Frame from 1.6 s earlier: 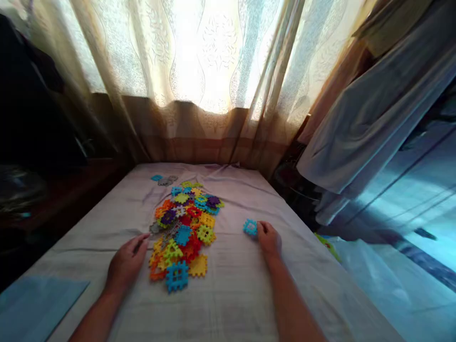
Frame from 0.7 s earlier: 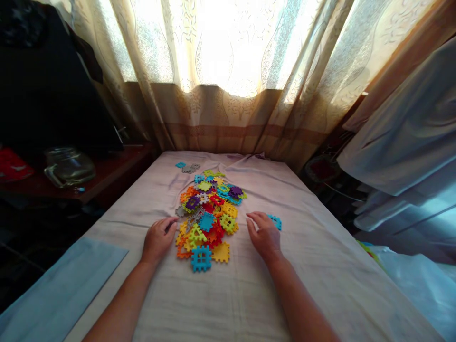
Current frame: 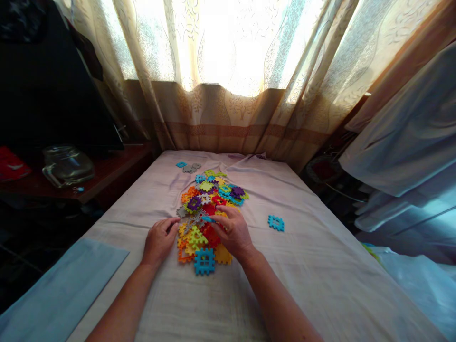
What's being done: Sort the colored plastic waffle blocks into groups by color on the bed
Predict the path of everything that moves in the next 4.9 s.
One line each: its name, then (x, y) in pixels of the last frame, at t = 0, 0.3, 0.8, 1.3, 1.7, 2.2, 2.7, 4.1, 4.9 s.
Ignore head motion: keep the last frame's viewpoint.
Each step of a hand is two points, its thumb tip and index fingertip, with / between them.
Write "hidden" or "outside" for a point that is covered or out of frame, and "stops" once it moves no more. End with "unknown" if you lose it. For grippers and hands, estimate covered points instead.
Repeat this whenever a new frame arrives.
solid blue waffle block: (207, 219) (261, 207) (271, 214) (274, 217) (274, 217) (274, 217) (274, 217) hidden hidden
blue window waffle block: (204, 261) (204, 261) (204, 261) (204, 261) (201, 257) (201, 245) (200, 243) (276, 219) (276, 219)
left hand: (176, 224)/(180, 221) (177, 224)/(180, 221) (177, 224)/(180, 221) (177, 224)/(181, 222) (177, 225)/(181, 222) (185, 228)/(184, 216) (197, 255)/(192, 218) (216, 240)/(214, 218) (215, 239)/(214, 218)
right hand: (213, 222)/(209, 219) (267, 204)/(268, 200) (273, 205)/(270, 204) (207, 263)/(207, 249) (206, 252)/(206, 245) (206, 242)/(206, 236) (202, 245)/(205, 236) (239, 205)/(237, 200) (277, 199)/(275, 201)

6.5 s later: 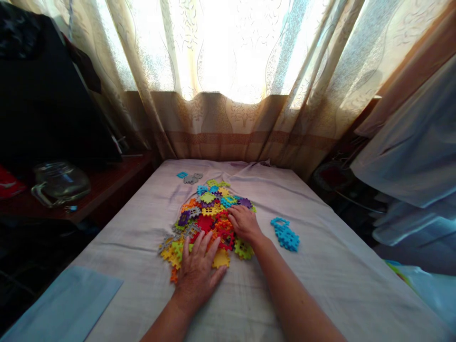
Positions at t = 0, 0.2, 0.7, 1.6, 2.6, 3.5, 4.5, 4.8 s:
blue waffle block: (228, 202) (227, 204) (254, 220) hidden hidden hidden hidden hidden
solid blue waffle block: hidden hidden (233, 202) (233, 202) (290, 215) (296, 229) (296, 229) hidden
blue frame waffle block: hidden hidden hidden hidden hidden hidden (247, 198) (282, 212)
right hand: (229, 216)/(226, 211) (224, 211)/(223, 209) (246, 215)/(242, 215) (238, 213)/(236, 204) (299, 219)/(291, 215) (239, 209)/(241, 201) (252, 200)/(252, 200) (287, 216)/(289, 216)

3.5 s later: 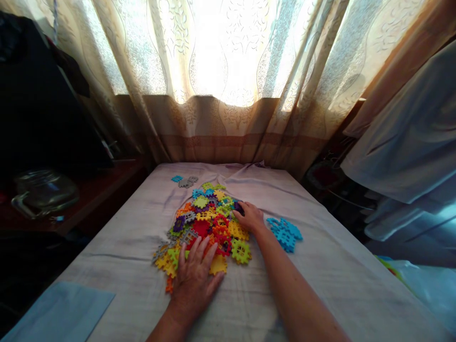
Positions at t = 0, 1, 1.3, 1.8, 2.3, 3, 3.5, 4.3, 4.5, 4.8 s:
blue frame waffle block: hidden (243, 201) (278, 214) (268, 222) hidden hidden hidden hidden hidden hidden
solid blue waffle block: (177, 179) (177, 179) (177, 179) (177, 179) (177, 179) (177, 184) (189, 205) (277, 214) hidden hidden
left hand: (216, 269)/(217, 244) (216, 271)/(216, 246) (217, 272)/(216, 247) (214, 268)/(217, 245) (170, 187)/(172, 183) (177, 188)/(174, 188) (190, 212)/(189, 200) (198, 232)/(200, 215) (187, 226)/(186, 212) (167, 221)/(166, 214)
right hand: (235, 211)/(237, 203) (247, 202)/(248, 203) (282, 217)/(284, 217) (265, 226)/(267, 235) (244, 220)/(243, 229) (243, 221)/(242, 229) (243, 222)/(242, 226) (282, 212)/(280, 211) (289, 217)/(288, 214) (290, 213)/(287, 211)

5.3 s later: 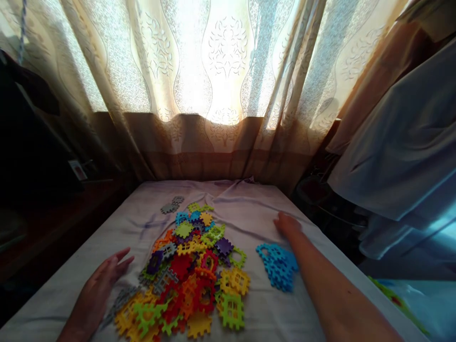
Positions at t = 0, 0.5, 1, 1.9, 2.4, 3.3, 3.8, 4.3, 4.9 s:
blue waffle block: hidden hidden hidden hidden hidden (213, 230) (218, 220) (259, 227) hidden
right hand: (277, 219)/(278, 218) (278, 211)/(278, 210) (268, 216)/(266, 210) (237, 242)/(238, 225) (161, 263)/(169, 241) (212, 235)/(214, 229) (220, 222)/(218, 220) (266, 222)/(268, 220) (202, 226)/(202, 219)

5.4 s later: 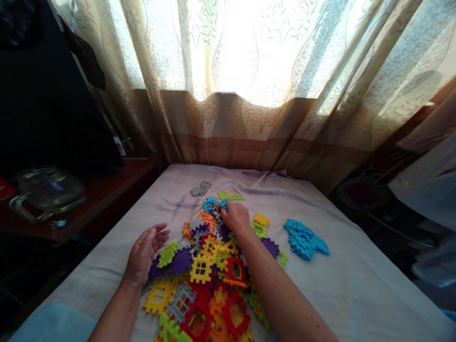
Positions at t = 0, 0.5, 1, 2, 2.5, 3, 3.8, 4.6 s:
solid blue waffle block: (222, 204) (283, 219) hidden hidden hidden hidden hidden hidden
blue frame waffle block: hidden (228, 206) (228, 206) (250, 208) (290, 226) hidden hidden hidden
blue window waffle block: (210, 204) (210, 204) (210, 204) (210, 204) (210, 204) (210, 204) (208, 206) (296, 230)
right hand: (222, 209)/(226, 211) (287, 214)/(284, 213) (284, 211)/(282, 206) (256, 205)/(254, 207) (295, 218)/(292, 219) (223, 209)/(220, 202) (209, 211)/(208, 202) (294, 224)/(302, 218)

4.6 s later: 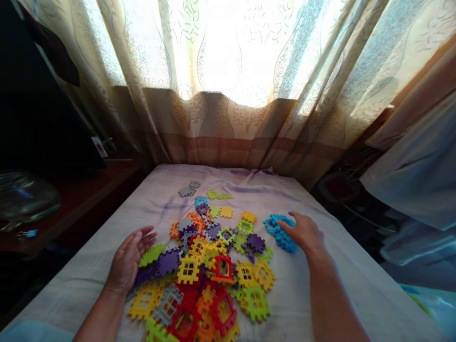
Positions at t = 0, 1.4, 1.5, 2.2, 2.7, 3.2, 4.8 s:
gray waffle blocks: (189, 189) (189, 189) (189, 189) (196, 185) (193, 206) hidden (196, 209)
blue waffle block: (201, 201) (274, 219) (276, 220) hidden hidden hidden hidden
lime green waffle blocks: (219, 195) (219, 195) (219, 195) (219, 195) (219, 195) (228, 196) (218, 199)
pile of blue waffle blocks: hidden hidden (283, 231) (283, 231) (283, 231) (283, 231) (300, 217)
left hand: (142, 232)/(148, 230) (142, 228)/(148, 228) (153, 216)/(157, 219) (197, 189)/(195, 185) (203, 197)/(201, 198) (231, 204)/(227, 198) unknown
right hand: (278, 219)/(286, 213) (276, 212)/(274, 212) (292, 218)/(290, 217) (297, 214)/(293, 213) (293, 214)/(287, 212) (295, 214)/(289, 212) (281, 218)/(278, 210)

